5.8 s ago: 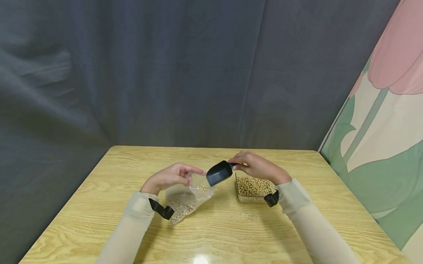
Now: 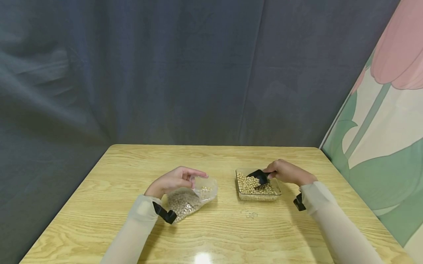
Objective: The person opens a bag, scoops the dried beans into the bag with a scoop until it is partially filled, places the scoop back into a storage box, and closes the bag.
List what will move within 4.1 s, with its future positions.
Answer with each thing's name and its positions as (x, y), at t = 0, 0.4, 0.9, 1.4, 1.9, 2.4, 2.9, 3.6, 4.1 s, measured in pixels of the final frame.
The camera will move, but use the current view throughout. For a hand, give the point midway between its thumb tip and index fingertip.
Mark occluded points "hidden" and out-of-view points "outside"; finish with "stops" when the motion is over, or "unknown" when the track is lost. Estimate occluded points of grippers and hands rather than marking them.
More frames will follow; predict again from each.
right hand: (270, 174) (268, 176) (265, 176) stops

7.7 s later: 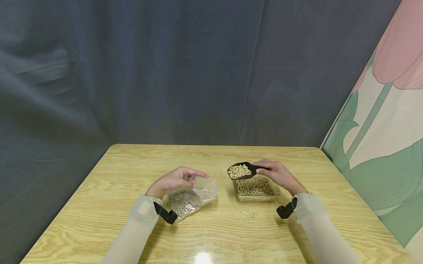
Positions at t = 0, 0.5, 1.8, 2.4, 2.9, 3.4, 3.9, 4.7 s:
black plastic scoop: (242, 171) (233, 171) (218, 179) (217, 180) stops
right hand: (258, 167) (249, 167) (234, 173) (232, 173) (232, 173) (231, 174) stops

